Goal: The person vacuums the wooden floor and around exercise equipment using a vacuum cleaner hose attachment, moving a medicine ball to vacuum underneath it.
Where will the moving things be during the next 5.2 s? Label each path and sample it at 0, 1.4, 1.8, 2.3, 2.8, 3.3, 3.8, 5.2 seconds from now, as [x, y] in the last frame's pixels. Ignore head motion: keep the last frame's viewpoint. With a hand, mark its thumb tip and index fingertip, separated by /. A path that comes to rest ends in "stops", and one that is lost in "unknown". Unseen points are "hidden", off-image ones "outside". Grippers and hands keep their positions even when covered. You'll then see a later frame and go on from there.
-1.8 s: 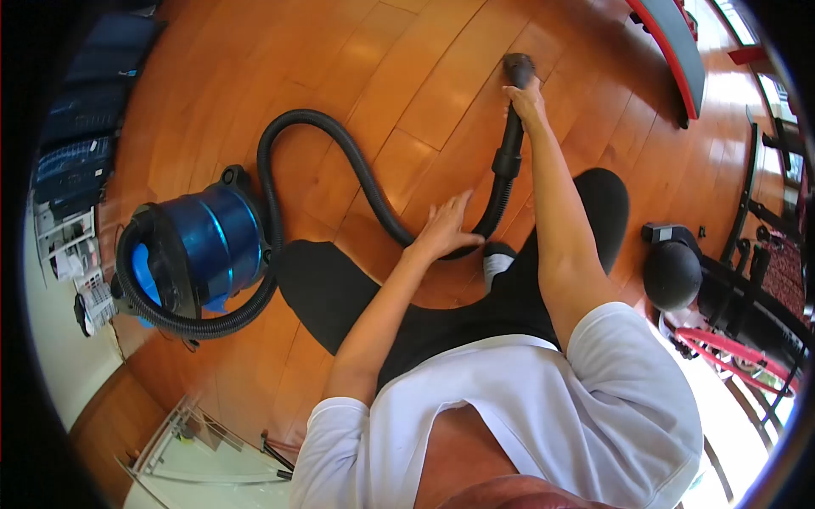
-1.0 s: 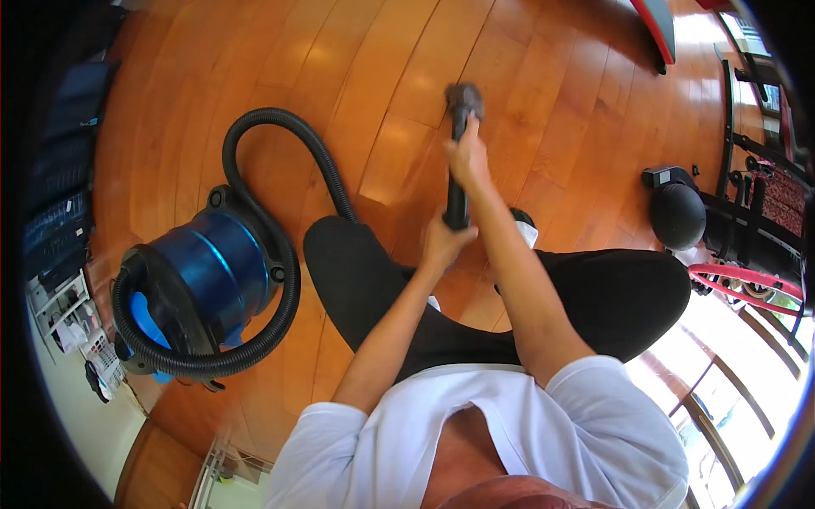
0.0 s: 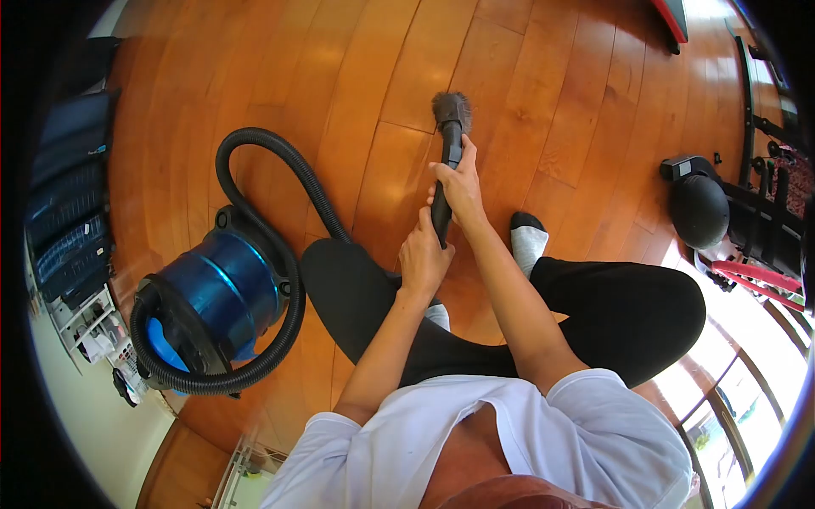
black vacuum hose with brush attachment: [450, 163] [441, 157] [471, 66] [492, 121] [509, 135] [538, 232] [594, 180] [598, 199]
left hand: [445, 244]/[428, 213] [416, 230]/[412, 189] [455, 114]/[452, 73] [465, 191]/[459, 158] [478, 209]/[471, 178] [483, 304]/[496, 270] [444, 225]/[448, 188] [420, 262]/[419, 251]
right hand: [435, 165]/[463, 138] [427, 162]/[448, 143] [465, 47]/[483, 36] [479, 115]/[500, 102] [495, 134]/[516, 120] [523, 230]/[539, 225] [581, 180]/[589, 165] [595, 206]/[595, 179]

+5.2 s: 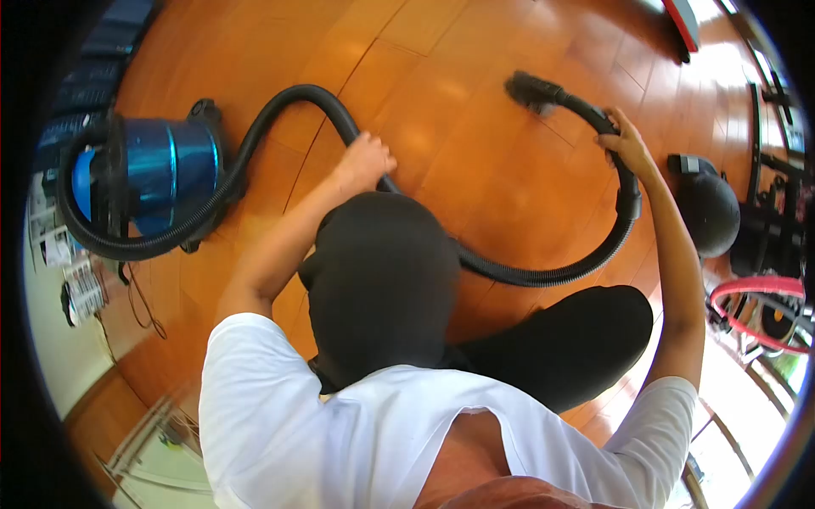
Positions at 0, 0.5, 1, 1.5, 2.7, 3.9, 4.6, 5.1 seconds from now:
black vacuum hose with brush attachment: [601, 123] [430, 163] [441, 49] [394, 40] [354, 35] [260, 240] [253, 282] [256, 250]
left hand: [379, 182]/[381, 170] [384, 254]/[381, 257] [388, 250]/[382, 256] [391, 252]/[382, 257] [382, 231]/[382, 234] [270, 241]/[238, 225] [255, 278]/[233, 267] [263, 255]/[251, 244]
right hand: [598, 138]/[598, 115] [439, 181]/[421, 153] [459, 71]/[458, 49] [407, 58]/[404, 39] [372, 46]/[373, 26] [274, 239]/[259, 234] [267, 279]/[249, 269] [263, 259]/[252, 242]

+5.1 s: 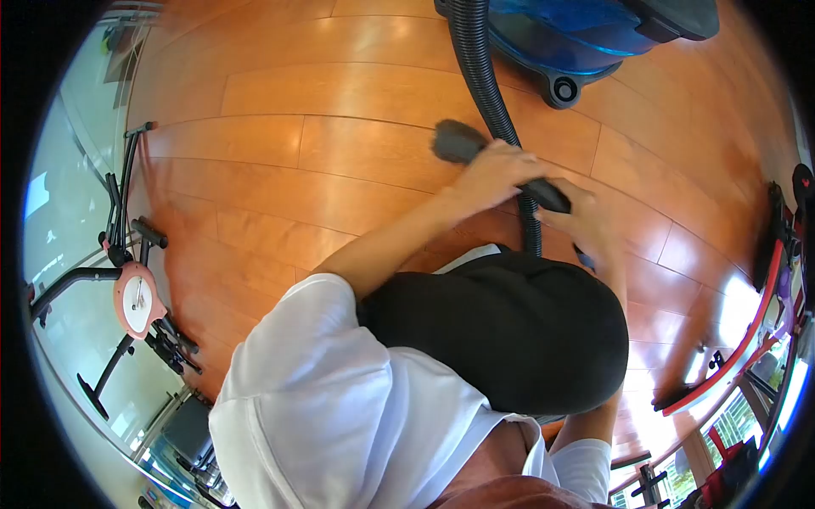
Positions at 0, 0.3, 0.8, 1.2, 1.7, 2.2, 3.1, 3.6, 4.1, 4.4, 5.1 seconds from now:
black vacuum hose with brush attachment: [535, 187] [498, 170] [587, 214] [600, 234] [635, 223] [572, 154] [453, 99] [474, 159] [410, 139] [480, 200] [464, 240]
blue canister vacuum cleaner: [573, 32] [573, 32] [573, 32] [587, 8] [602, 6] stops
left hand: [520, 185]/[537, 174] [483, 162]/[496, 153] [570, 177]/[577, 139] [541, 49]/outside [590, 120]/[602, 94] [546, 123]/[548, 115] [425, 88]/[422, 79] [445, 151]/[439, 140] [374, 137]/[365, 128] [446, 203]/[446, 185] [441, 252]/[449, 231]
right hand: [541, 218]/[545, 180] [511, 199]/[515, 170] [593, 255]/[604, 238] [599, 265]/[609, 254] [625, 247]/[632, 238] [582, 195]/[587, 168] [486, 135]/[486, 106] [510, 196]/[508, 168] [446, 166]/[434, 131] [529, 230]/[518, 198] [526, 263]/[520, 240]

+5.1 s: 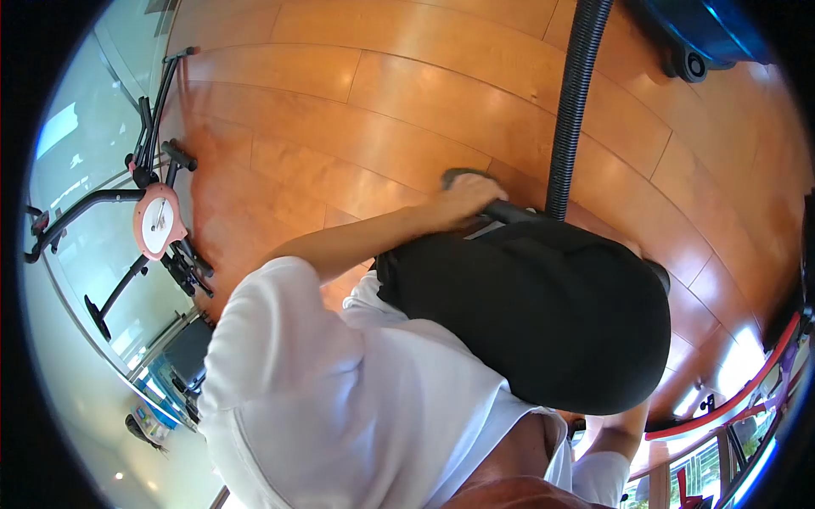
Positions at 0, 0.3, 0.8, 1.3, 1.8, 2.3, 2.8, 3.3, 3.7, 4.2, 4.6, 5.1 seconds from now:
black vacuum hose with brush attachment: [516, 214] [468, 206] [475, 164] [634, 255] [725, 401] [577, 440] [541, 438] [542, 441] [588, 436] [577, 503] [592, 497] [606, 471]
left hand: [487, 220]/[501, 201] [419, 210]/[430, 190] [420, 157]/[434, 141] [574, 184]/[615, 184] [732, 276]/[766, 275] [583, 272]/[609, 292] [641, 416]/[648, 433] outside outside outside [585, 487]/[603, 494] [602, 468]/[609, 471]
right hand: [575, 255]/[574, 230] [506, 220]/[499, 195] [516, 189]/[507, 158] [645, 290]/[664, 274] [710, 404]/[726, 410] [565, 438]/[570, 443] [528, 432]/[528, 437] [532, 436]/[532, 439] [594, 433]/[589, 438] [586, 503]/[578, 501] [599, 500]/[594, 496] [589, 479]/[591, 471]

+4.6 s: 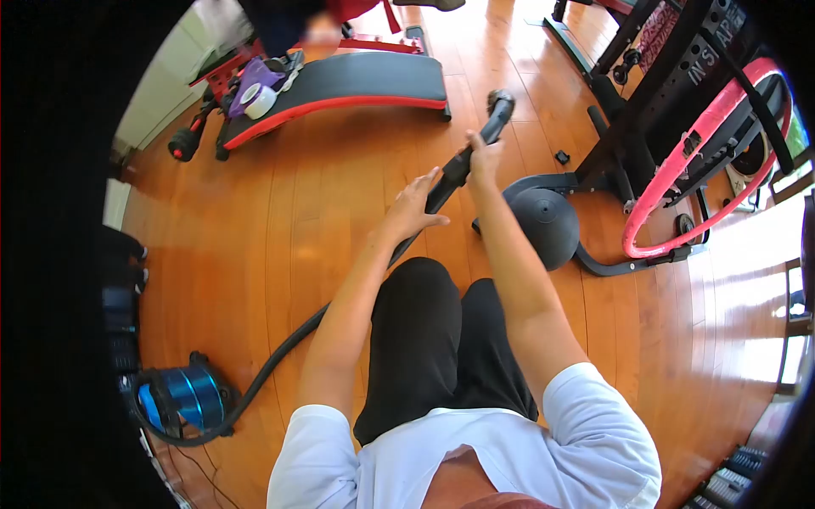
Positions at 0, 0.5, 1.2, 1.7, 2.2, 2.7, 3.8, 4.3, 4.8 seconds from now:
black vacuum hose with brush attachment: [481, 140] [464, 149] [476, 131] [484, 127] [488, 123] [485, 115] [514, 139] [500, 155] [482, 145]
left hand: [446, 224]/[435, 166] [459, 170]/[462, 141] [468, 151]/[466, 130] [480, 149]/[474, 124] [487, 153]/[472, 136] [489, 143]/[474, 128] [511, 166]/[495, 157] [498, 187]/[487, 171] [483, 179]/[467, 167]
right hand: [467, 129]/[483, 133] [493, 155]/[494, 155] [555, 159]/[558, 149] [554, 167]/[565, 156] [479, 118]/[490, 123] [477, 115]/[499, 113] [505, 135]/[512, 141] [491, 154]/[496, 158] [475, 138]/[480, 144]

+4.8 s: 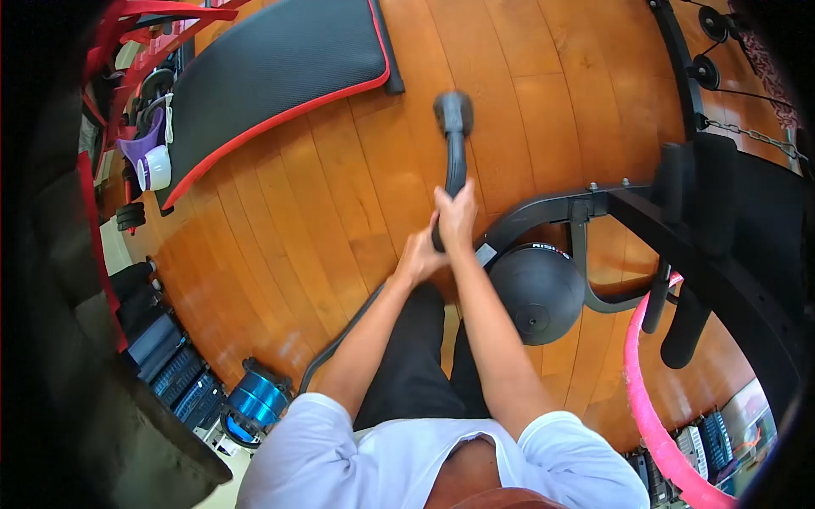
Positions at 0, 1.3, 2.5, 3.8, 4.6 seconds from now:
black vacuum hose with brush attachment: [455, 181] [432, 333] [421, 311] [454, 289] [476, 348]
left hand: [456, 256]/[436, 213] [411, 373]/[397, 356] [401, 362]/[394, 341] [334, 410]/[320, 404] [346, 434]/[339, 423]
right hand: [438, 188]/[451, 187] [426, 317]/[429, 314] [423, 284]/[425, 285] [432, 283]/[439, 276] [459, 339]/[471, 327]

